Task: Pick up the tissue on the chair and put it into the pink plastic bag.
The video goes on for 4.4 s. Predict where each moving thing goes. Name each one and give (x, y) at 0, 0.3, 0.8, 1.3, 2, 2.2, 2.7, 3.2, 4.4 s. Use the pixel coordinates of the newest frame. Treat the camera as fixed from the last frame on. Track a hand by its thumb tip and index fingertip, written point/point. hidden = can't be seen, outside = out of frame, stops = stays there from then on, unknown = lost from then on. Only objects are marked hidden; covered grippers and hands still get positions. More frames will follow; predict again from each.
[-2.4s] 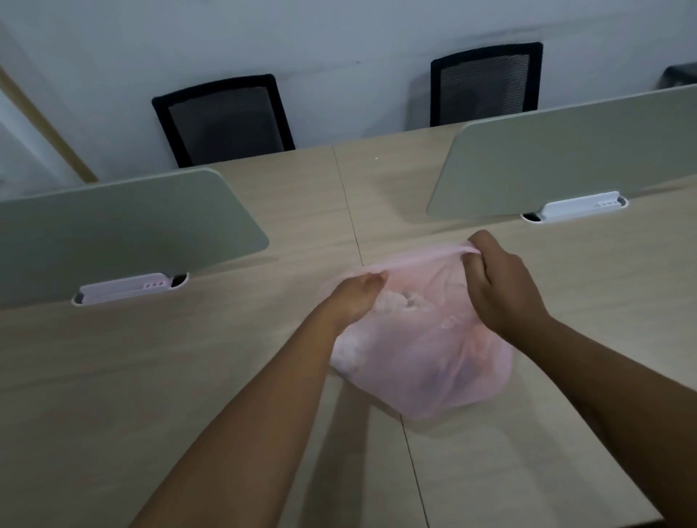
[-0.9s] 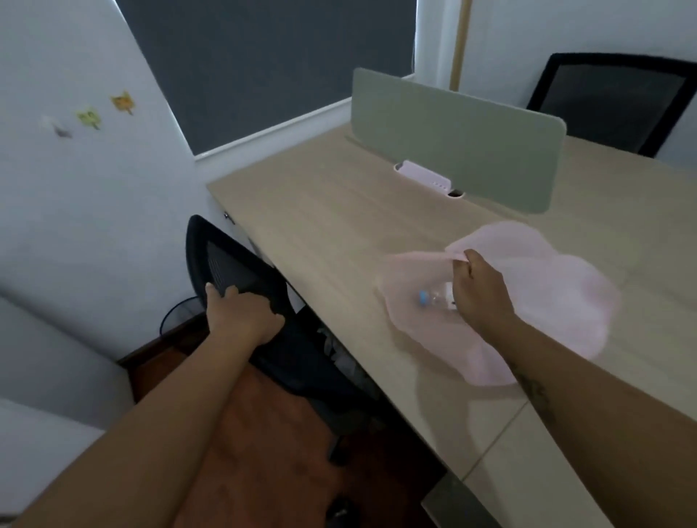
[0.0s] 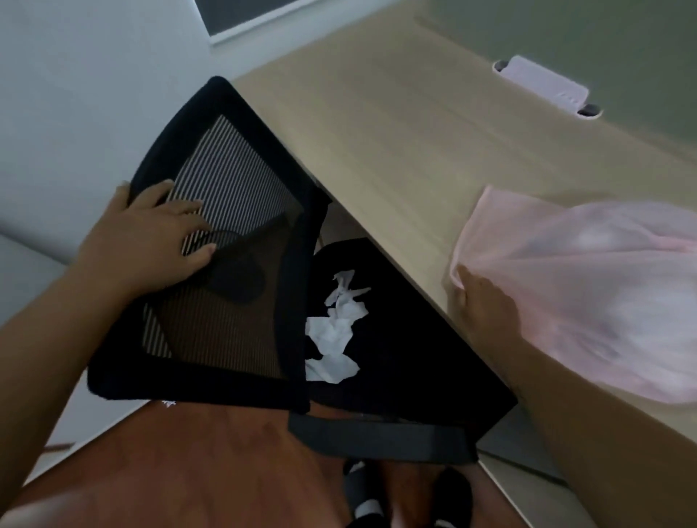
pink plastic bag: (594, 288) (541, 260) (450, 207) (448, 197) (443, 199) (449, 202) (484, 213) (637, 235) outside
crumpled white tissue: (333, 332) (333, 332) (333, 332) (330, 329) (333, 340) (331, 341) (335, 329) (413, 236) (662, 268)
left hand: (211, 249)/(203, 225) (332, 306)/(317, 267) (355, 340)/(306, 345) (361, 303)/(343, 286) (342, 357)/(331, 330) (333, 341)/(322, 341) (326, 309)/(334, 304) (428, 213)/(432, 215) outside
right hand: (457, 288)/(459, 269) (450, 280)/(454, 266) (419, 239)/(422, 222) (407, 226)/(407, 209) (411, 225)/(411, 208) (410, 223)/(411, 207) (414, 226)/(418, 225) (574, 190)/(544, 203) outside

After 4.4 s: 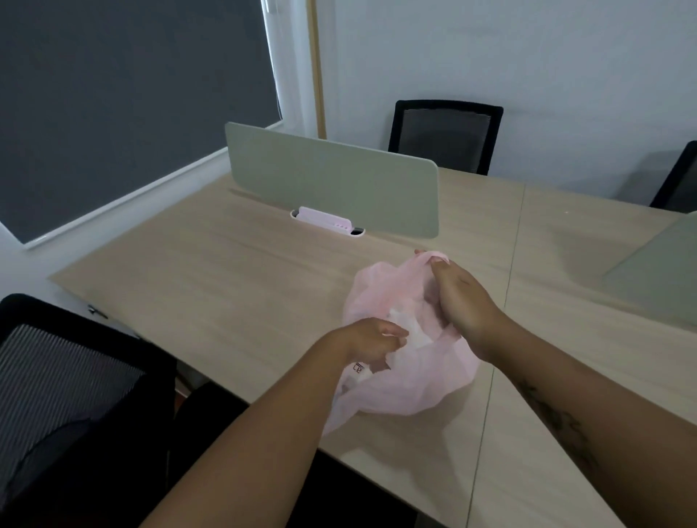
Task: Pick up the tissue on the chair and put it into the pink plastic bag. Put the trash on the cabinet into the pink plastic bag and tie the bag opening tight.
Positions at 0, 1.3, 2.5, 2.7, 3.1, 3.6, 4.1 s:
pink plastic bag: (405, 348) (339, 354) (447, 384) (474, 354) (204, 302) hidden hidden
black mesh office chair: (142, 435) (147, 492) outside stops
left hand: (400, 341)/(409, 334) outside (278, 399)/(188, 396) (392, 298)/(330, 291) outside unknown
right hand: (440, 257)/(411, 254) (291, 246)/(287, 238) (462, 125)/(463, 165) outside/(460, 48) unknown

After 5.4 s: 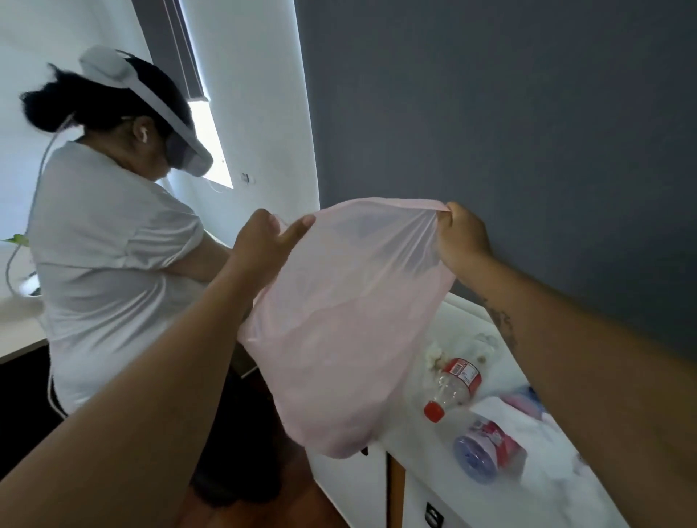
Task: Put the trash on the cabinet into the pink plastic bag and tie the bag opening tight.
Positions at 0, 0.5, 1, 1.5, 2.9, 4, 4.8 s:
pink plastic bag: (340, 327) (367, 298) (394, 282) (419, 328) (425, 331) (438, 334) (436, 331)
large white tissue sheet: (534, 441) (534, 441) (534, 441) (534, 441) (434, 338) (441, 373) (441, 373)
small crumpled white tissue: (583, 490) (583, 490) (583, 490) (583, 490) (583, 490) (598, 481) (460, 322)
left hand: (312, 213)/(277, 235) (307, 187)/(299, 203) (347, 227)/(325, 245) (386, 254)/(383, 283) (393, 264)/(389, 282) (436, 290)/(432, 304) (399, 277)/(397, 295)
right hand: (445, 207)/(441, 224) (451, 191)/(442, 204) (481, 207)/(477, 219) (478, 352)/(523, 307) (430, 302)/(428, 286) (595, 440)/(594, 435) (463, 299)/(469, 294)

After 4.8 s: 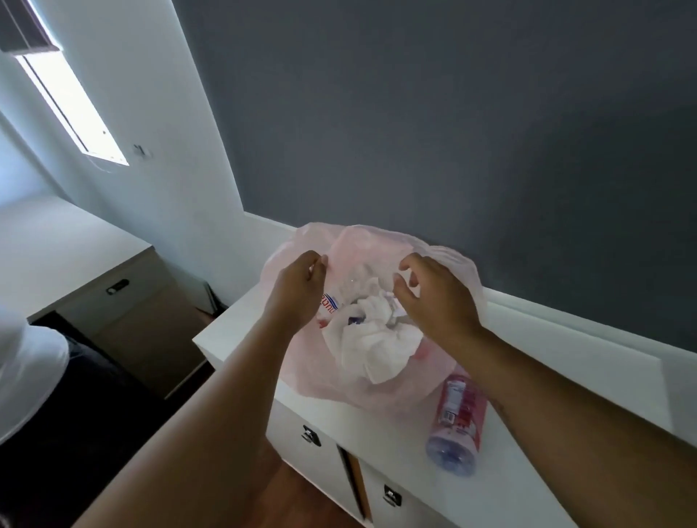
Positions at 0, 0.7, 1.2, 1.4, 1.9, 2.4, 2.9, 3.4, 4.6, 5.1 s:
pink plastic bag: (370, 310) (362, 322) (358, 323) (356, 320) (371, 303) (376, 311) (375, 321) (356, 311) (338, 318) (356, 301)
small crumpled white tissue: (394, 296) (380, 304) (380, 304) (380, 304) hidden hidden hidden hidden hidden hidden
blue-capped bottle with pink label: (460, 414) (454, 404) (479, 424) (495, 324) (373, 309) (374, 314) (374, 314) (374, 314) (374, 314) hidden
clear red-capped cola bottle: (404, 385) (404, 385) (404, 385) (404, 385) (404, 385) (404, 385) (428, 332) (454, 276) (347, 296) hidden
left hand: (320, 256)/(323, 276) (335, 273)/(335, 292) (321, 273)/(321, 291) (318, 266)/(320, 284) (296, 245)/(305, 262) (295, 246)/(294, 250) (306, 261)/(306, 260) (291, 250)/(300, 253) (259, 241)/(258, 251) (230, 259)/(227, 253)
right hand: (393, 271)/(400, 264) (454, 362)/(486, 347) (444, 364)/(494, 346) (479, 296)/(525, 273) (354, 331)/(342, 288) (493, 337)/(506, 316) (417, 386)/(431, 361) (446, 331)/(482, 278) (442, 321)/(489, 311) (542, 268)/(528, 267)

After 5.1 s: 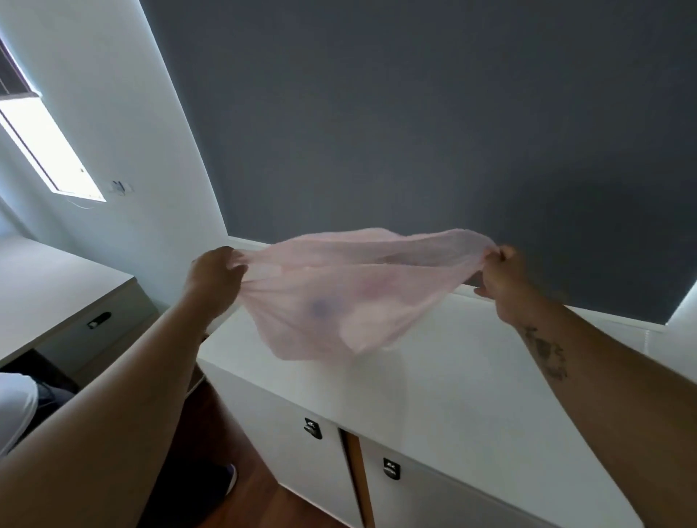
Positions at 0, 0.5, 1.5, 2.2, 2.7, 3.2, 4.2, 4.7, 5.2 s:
pink plastic bag: (348, 292) (466, 305) (460, 270) (459, 273) (449, 278) (451, 278) (405, 309) (409, 316) (426, 310)
clear red-capped cola bottle: hidden hidden (503, 320) (505, 319) (490, 318) (486, 322) (436, 349) (443, 318) (443, 318)
stained tissue wad: hidden hidden hidden hidden hidden hidden (517, 333) (509, 300) (499, 257)
left hand: (239, 264)/(233, 261) (354, 213)/(348, 211) (370, 197)/(375, 200) (383, 192)/(392, 190) (396, 198)/(403, 194) (374, 181)/(392, 192) (357, 279)/(351, 274) (366, 284)/(358, 297) (397, 226)/(390, 251)
right hand: (491, 251)/(482, 253) (608, 260)/(598, 260) (609, 221)/(600, 228) (594, 201)/(566, 209) (594, 200)/(572, 196) (595, 202)/(575, 214) (513, 293)/(529, 293) (487, 347)/(502, 339) (491, 265)/(490, 251)

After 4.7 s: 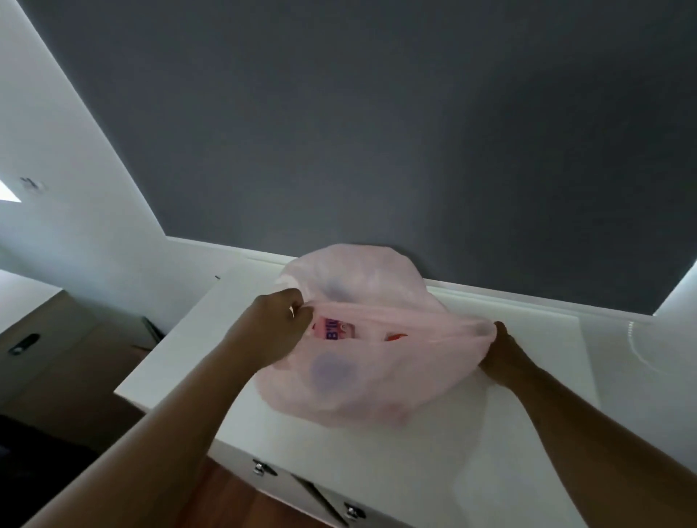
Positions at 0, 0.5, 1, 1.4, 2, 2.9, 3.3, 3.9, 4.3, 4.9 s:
pink plastic bag: (362, 340) (380, 333) (365, 332) (362, 315) (381, 318) (398, 297) (410, 325) (406, 352) (411, 357) (413, 364)
clear red-capped cola bottle: (394, 341) (394, 341) (394, 341) (396, 376) (435, 381) (420, 364) (432, 395) (433, 439) (436, 448) (434, 452)
stained tissue wad: (481, 310) (465, 266) (375, 313) hidden hidden hidden hidden hidden hidden hidden
left hand: (305, 304)/(296, 321) (338, 229)/(333, 259) (319, 283)/(311, 243) (253, 316)/(276, 258) (284, 237)/(281, 248) (298, 207)/(317, 208) (330, 209)/(349, 222) (337, 250)/(335, 272) (351, 269)/(363, 267) (346, 283)/(365, 278)
right hand: (459, 353)/(476, 340) (455, 275)/(454, 257) (453, 306)/(488, 243) (515, 259)/(492, 253) (537, 198)/(517, 204) (628, 186)/(579, 201) (579, 221)/(542, 225) (525, 277)/(498, 287) (512, 298)/(489, 292) (510, 306)/(485, 304)

